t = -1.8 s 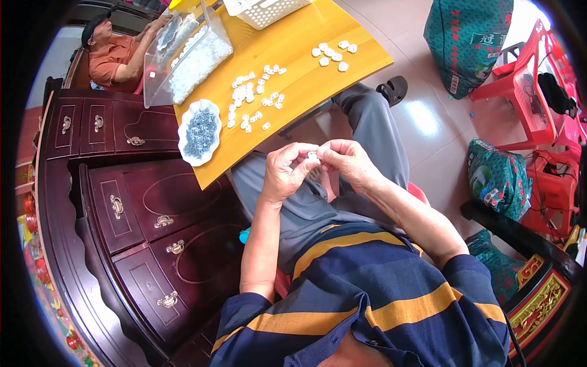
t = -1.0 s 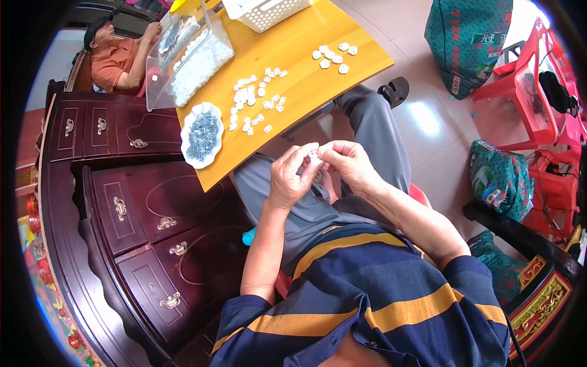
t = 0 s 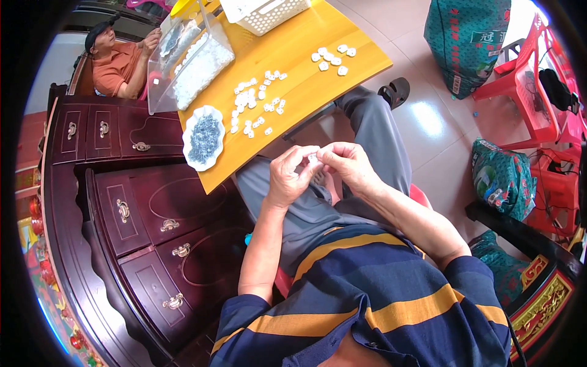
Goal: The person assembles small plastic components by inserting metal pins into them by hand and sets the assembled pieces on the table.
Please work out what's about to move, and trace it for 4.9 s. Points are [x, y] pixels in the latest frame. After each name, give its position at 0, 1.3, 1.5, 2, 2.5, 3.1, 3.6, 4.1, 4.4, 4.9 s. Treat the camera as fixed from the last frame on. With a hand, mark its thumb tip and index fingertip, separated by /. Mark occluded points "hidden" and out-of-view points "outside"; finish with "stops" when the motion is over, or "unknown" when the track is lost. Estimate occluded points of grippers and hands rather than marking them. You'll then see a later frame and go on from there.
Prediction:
white plastic housing: [313, 159] [322, 125] [331, 93] [332, 73] [324, 78] stops
white plastic housing: [234, 129] [234, 129] [234, 129] [234, 129] [234, 129] [238, 127] [232, 123] [247, 124] [253, 122] [267, 124]
left hand: [320, 161]/[318, 149] [261, 142]/[258, 135] [245, 139]/[240, 129] [249, 137]/[243, 126] [259, 157]/[249, 147] [256, 157]/[252, 156] [257, 158]/[252, 157] [247, 152]/[246, 151] [247, 148]/[246, 148] [248, 136]/[246, 136]
right hand: [321, 153]/[318, 160] [328, 120]/[330, 123] [332, 90]/[339, 90] [336, 67]/[343, 67] [266, 106]/[266, 104] [241, 127]/[243, 123] [240, 122]/[242, 117] [255, 125]/[253, 119] [265, 127]/[256, 120] [284, 126]/[272, 122]

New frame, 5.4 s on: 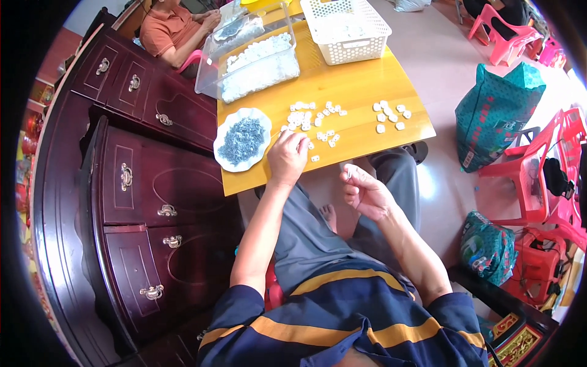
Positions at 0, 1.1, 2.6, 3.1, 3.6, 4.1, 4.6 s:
white plastic housing: [348, 172] [353, 174] [348, 182] [344, 185] [340, 190] stops
left hand: [305, 140]/[303, 138] [276, 136]/[271, 133] [285, 180]/[280, 169] [280, 180]/[284, 174] [319, 195]/[324, 193] [327, 196]/[331, 193] [331, 193]/[333, 192]
right hand: [356, 173]/[347, 169] [357, 176]/[351, 173] [351, 182]/[344, 180] [348, 185]/[341, 183] stops

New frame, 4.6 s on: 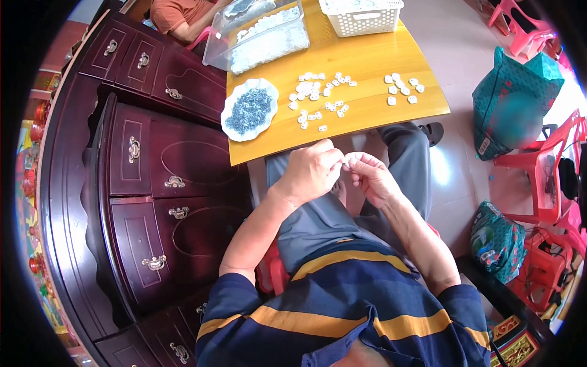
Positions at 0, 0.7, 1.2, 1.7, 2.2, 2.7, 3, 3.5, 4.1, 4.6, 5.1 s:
white plastic housing: [346, 162] [348, 164] [348, 165] [352, 160] [354, 155] [361, 149] [360, 122] [340, 97] [348, 97] [355, 98] [355, 98]
white plastic housing: [293, 106] [293, 106] [293, 106] [293, 106] [293, 106] [293, 106] [293, 106] [293, 106] [297, 100] [304, 100] [363, 170]
thin wooden toothpick: [338, 163] [336, 162] [335, 166] [341, 156] [346, 147] [356, 147] [330, 151] hidden hidden hidden [291, 122]
left hand: [337, 164]/[339, 163] [337, 163]/[340, 162] [338, 166]/[340, 164] [337, 158]/[342, 156] [353, 165]/[350, 161] [356, 162]/[354, 161] [336, 165]/[332, 165] [293, 133]/[290, 135] [294, 133]/[291, 133] [295, 135]/[293, 135] [357, 167]/[356, 167]
right hand: [351, 160]/[349, 160] [353, 159]/[349, 158] [355, 158]/[350, 158] [358, 155]/[354, 154] [362, 153]/[359, 151] [369, 149]/[366, 146] [364, 121]/[367, 120] [331, 95]/[333, 93] [298, 105]/[302, 100] [307, 113]/[311, 112] [365, 167]/[363, 165]

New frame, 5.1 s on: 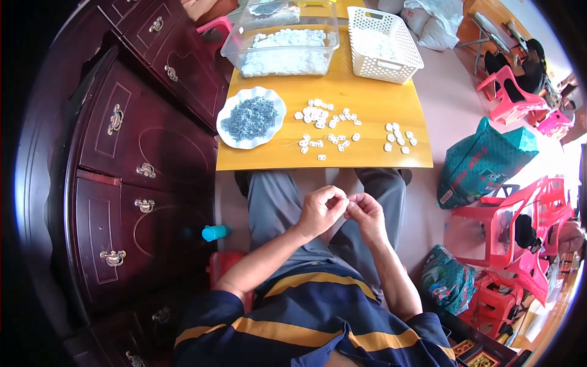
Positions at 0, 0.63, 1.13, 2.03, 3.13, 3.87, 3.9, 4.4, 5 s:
small white plastic insert with metal pins: hidden [346, 193] [349, 204] [350, 204] [350, 204] [352, 204] [354, 205] [350, 206] [350, 207]

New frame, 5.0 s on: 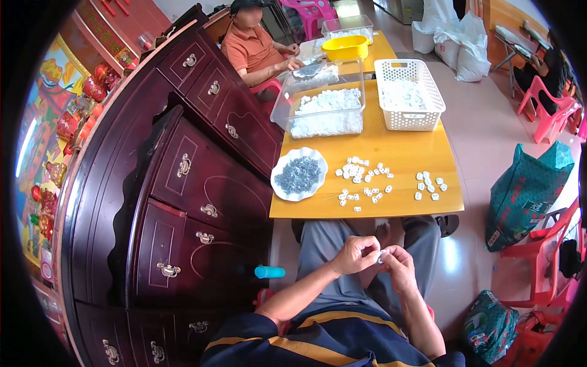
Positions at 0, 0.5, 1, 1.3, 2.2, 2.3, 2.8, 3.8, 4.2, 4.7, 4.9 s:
white plastic housing: [381, 258] [380, 258] [380, 259] [380, 259] [387, 249] [386, 249] [379, 248] stops
small white plastic insert with metal pins: [382, 252] [381, 253] [381, 254] [382, 253] [392, 244] [392, 245] stops
left hand: [378, 252]/[375, 253] [378, 254]/[376, 255] [379, 254]/[376, 256] [379, 253]/[377, 256] [387, 253]/[386, 248] [386, 253]/[386, 248] [378, 248]/[378, 245] [376, 247]/[379, 238] stops
right hand: [384, 254]/[382, 254] [383, 254]/[382, 254] [383, 255]/[383, 256] [384, 254]/[384, 256] [394, 246]/[393, 246] [394, 247]/[393, 247] [396, 246]/[394, 246] [391, 248]/[389, 248] stops

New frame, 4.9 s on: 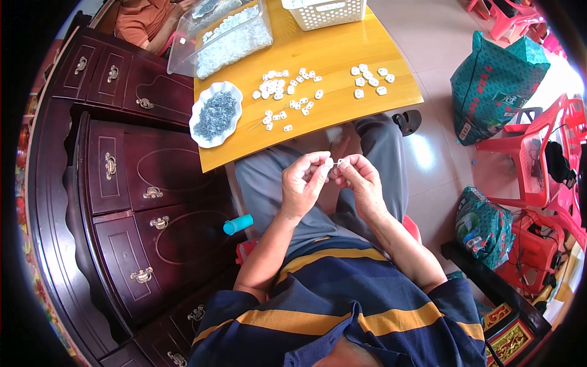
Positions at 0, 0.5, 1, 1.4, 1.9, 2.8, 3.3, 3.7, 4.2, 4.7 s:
left hand: [327, 165]/[327, 154] [327, 165]/[328, 155] [328, 166]/[330, 157] [325, 165]/[331, 158] [327, 170]/[334, 161] [335, 180]/[337, 161] [338, 179]/[337, 162] [334, 177]/[337, 160] [336, 175]/[336, 161] [338, 173]/[340, 161]

